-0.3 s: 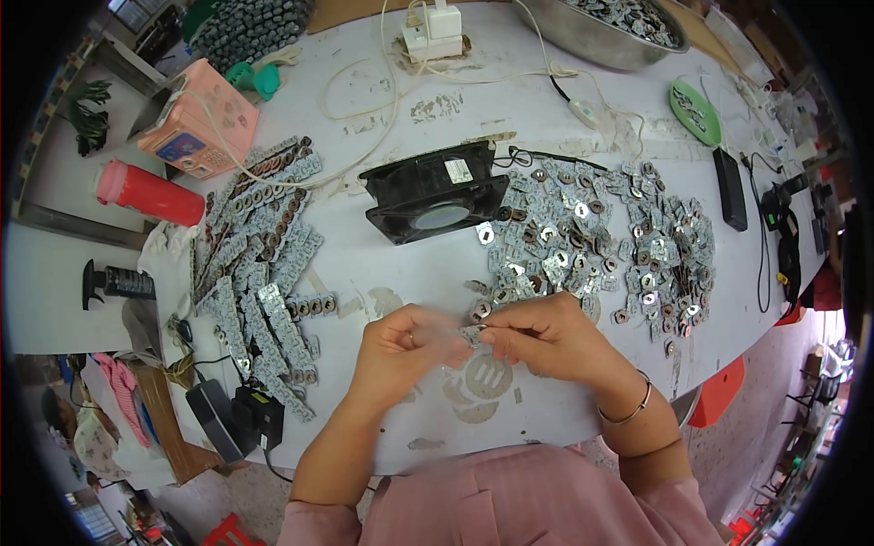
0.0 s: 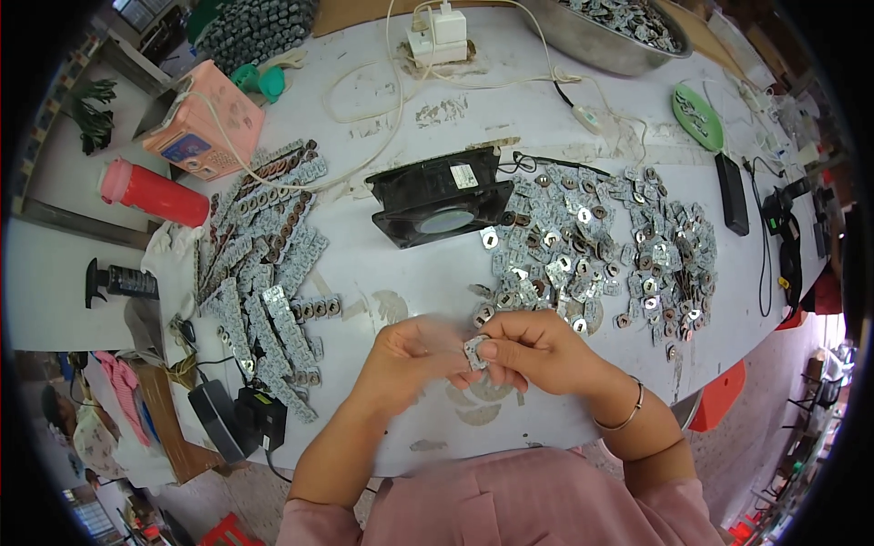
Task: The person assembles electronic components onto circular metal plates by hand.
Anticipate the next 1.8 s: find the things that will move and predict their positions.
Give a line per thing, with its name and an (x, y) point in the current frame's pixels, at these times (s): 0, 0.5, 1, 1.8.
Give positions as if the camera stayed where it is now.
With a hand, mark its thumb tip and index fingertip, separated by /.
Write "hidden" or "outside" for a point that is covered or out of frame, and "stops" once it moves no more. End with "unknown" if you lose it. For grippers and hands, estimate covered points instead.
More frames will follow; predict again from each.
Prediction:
small metal plate component: (475, 352) (477, 327) (471, 318) hidden
left hand: (458, 353)/(458, 341) (452, 339)/(451, 325) (455, 338)/(454, 330) (432, 325)/(433, 307)
right hand: (485, 348)/(487, 355) (482, 328)/(486, 339) (508, 317)/(522, 313) (711, 218)/(694, 202)

